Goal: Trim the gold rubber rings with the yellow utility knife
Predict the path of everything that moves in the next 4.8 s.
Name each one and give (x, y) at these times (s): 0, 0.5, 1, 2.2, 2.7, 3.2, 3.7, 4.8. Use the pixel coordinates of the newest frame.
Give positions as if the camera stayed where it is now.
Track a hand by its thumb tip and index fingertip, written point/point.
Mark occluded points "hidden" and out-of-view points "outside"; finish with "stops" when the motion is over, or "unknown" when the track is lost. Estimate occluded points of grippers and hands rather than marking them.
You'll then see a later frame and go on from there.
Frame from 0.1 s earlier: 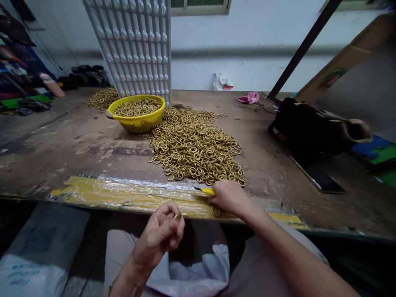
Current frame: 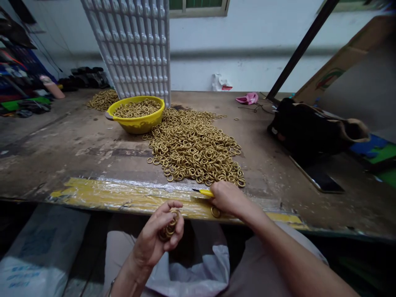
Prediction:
yellow utility knife: (206, 193) (199, 200) (199, 194) (188, 206) (213, 187) (205, 205) (209, 186) (202, 190)
handful of gold rings: (167, 231) (178, 228) (175, 223) (165, 213) (172, 233) hidden hidden hidden
gold rubber ring: hidden (188, 211) (185, 207) (177, 202) (189, 225) hidden hidden hidden
gold rubber ring: hidden hidden hidden hidden hidden (191, 207) (191, 211) (187, 200)
left hand: (174, 212)/(180, 209) (189, 209)/(185, 213) (187, 210)/(184, 213) (176, 206)/(179, 210) (191, 234)/(186, 247) (191, 230)/(194, 228) (188, 213)/(194, 218) (187, 207)/(186, 204)
right hand: (213, 198)/(214, 197) (195, 216)/(195, 219) (185, 207)/(194, 212) (199, 206)/(193, 206) (215, 193)/(218, 194) (214, 209)/(213, 206) (210, 191)/(211, 194) (185, 201)/(189, 204)

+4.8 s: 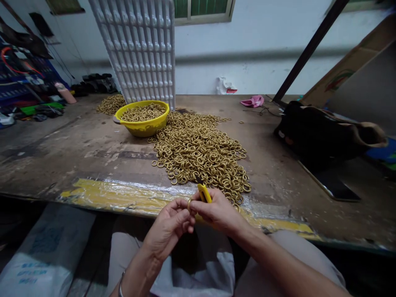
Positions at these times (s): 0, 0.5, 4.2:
yellow utility knife: (205, 194) (196, 202) (213, 158)
large pile of gold rings: (200, 153) (200, 153) (190, 154)
gold rubber ring: (191, 204) (182, 201) hidden
left hand: (190, 211)/(189, 208) (181, 205)/(182, 207) (210, 184)/(210, 184)
right hand: (188, 205)/(192, 208) (197, 206)/(198, 212) (204, 158)/(207, 153)

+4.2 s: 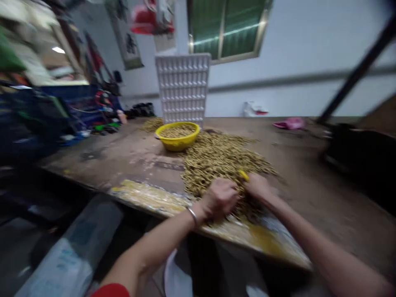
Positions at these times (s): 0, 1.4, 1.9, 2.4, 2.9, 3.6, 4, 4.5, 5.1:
yellow utility knife: (244, 176) (226, 217) (232, 224) (232, 222) (229, 222) (229, 223) (217, 238) (219, 238) (226, 211)
gold rubber ring: hidden (218, 231) (229, 249) (215, 235) (216, 238) (215, 237) (204, 229) (206, 225) hidden
left hand: (242, 198)/(242, 199) (206, 239)/(201, 228) (221, 253)/(228, 252) (216, 239)/(216, 248) (218, 243)/(216, 253) (215, 242)/(216, 252) (205, 234)/(205, 242) (209, 233)/(211, 239) (210, 234)/(212, 236)
right hand: (234, 174)/(237, 170) (219, 234)/(229, 241) (224, 239)/(233, 247) (218, 233)/(219, 240) (215, 237)/(219, 243) (215, 230)/(217, 242) (226, 242)/(218, 239) (226, 238)/(220, 236) (232, 214)/(231, 216)

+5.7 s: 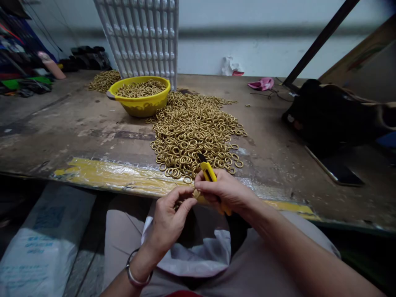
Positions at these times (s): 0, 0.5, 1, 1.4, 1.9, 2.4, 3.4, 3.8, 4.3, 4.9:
yellow utility knife: (209, 173) (208, 175) (192, 196) (194, 193) (204, 179) (203, 182) (194, 201) (191, 201) (192, 201) (252, 173)
handful of gold rings: (178, 205) hidden hidden hidden hidden (174, 208) hidden hidden hidden (172, 224)
gold rubber ring: (196, 194) (195, 196) (180, 190) (180, 188) hidden hidden hidden hidden hidden hidden
gold rubber ring: hidden hidden hidden hidden (184, 195) (185, 199) (179, 194) (176, 192) (180, 195) (181, 209)
left hand: (194, 199)/(196, 193) (194, 198)/(192, 201) (182, 193)/(181, 194) (184, 192)/(182, 196) (181, 199)/(180, 209) (189, 205)/(180, 195) (178, 202)/(179, 205) (178, 202)/(182, 201) (178, 205)/(184, 205) (180, 200)/(181, 213)
right hand: (194, 185)/(199, 185) (193, 186)/(198, 191) (204, 198)/(197, 198) (204, 193)/(198, 192) (187, 191)/(189, 198) (188, 194)/(187, 197) (196, 203)/(190, 203) (195, 202)/(191, 200) (196, 203)/(191, 202) (249, 183)/(252, 183)

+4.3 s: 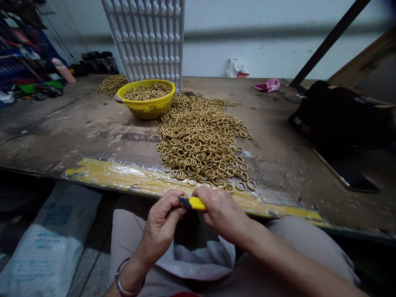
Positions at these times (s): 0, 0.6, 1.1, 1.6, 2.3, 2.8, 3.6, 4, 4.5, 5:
yellow utility knife: (196, 203) (257, 176) (253, 202) (255, 219) (246, 187) (237, 180) (241, 210) (220, 221) (218, 217) (217, 219)
handful of gold rings: hidden (176, 225) (203, 232) (204, 242) (204, 262) (196, 227) (202, 244) (186, 222) stops
gold rubber ring: (184, 196) (185, 211) hidden hidden hidden hidden hidden hidden hidden hidden
gold rubber ring: hidden hidden hidden (230, 231) (232, 252) hidden hidden hidden hidden hidden
gold rubber ring: hidden hidden hidden hidden hidden hidden (215, 216) (205, 208) stops
left hand: (183, 207)/(188, 207) (184, 202)/(186, 215) (217, 208)/(218, 204) (234, 239)/(229, 243) (231, 256)/(221, 269) (206, 208)/(211, 213) (215, 220)/(221, 225) (206, 218)/(208, 223) (205, 218)/(204, 227) (205, 220)/(205, 230)
right hand: (200, 206)/(195, 204) (254, 186)/(257, 187) (243, 213)/(242, 216) (236, 231)/(237, 237) (256, 196)/(249, 196) (244, 186)/(244, 188) (222, 215)/(222, 220) (226, 225)/(218, 222) (226, 219)/(216, 216) (219, 214)/(216, 219)

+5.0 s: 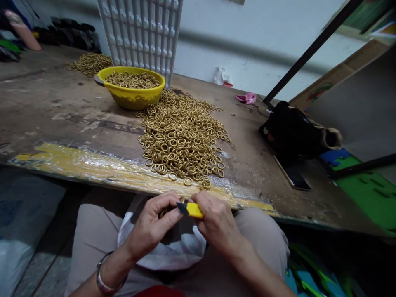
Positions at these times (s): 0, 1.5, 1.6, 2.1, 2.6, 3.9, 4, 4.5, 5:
yellow utility knife: (194, 210) (193, 189) (192, 191) (183, 209) (216, 181) (209, 196) (206, 195) (186, 207) (187, 207)
handful of gold rings: (163, 213) (159, 210) (160, 211) (160, 220) (159, 233) hidden hidden hidden hidden
gold rubber ring: hidden (173, 198) (174, 198) (173, 199) (182, 223) hidden hidden hidden hidden
gold rubber ring: hidden hidden hidden hidden hidden (187, 198) (186, 196) (176, 195) (179, 197)
left hand: (183, 209)/(182, 219) (178, 204)/(173, 194) (178, 203)/(175, 199) (171, 205)/(171, 205) (180, 235)/(174, 243) (191, 204)/(189, 204) (189, 203)/(187, 206) (178, 203)/(178, 205) (177, 207)/(178, 212)
right hand: (196, 205)/(193, 210) (176, 195)/(182, 198) (176, 196)/(183, 199) (194, 216)/(187, 213) (212, 185)/(212, 189) (191, 193)/(193, 202) (189, 193)/(192, 205) (194, 209)/(187, 209) (195, 206)/(187, 207)

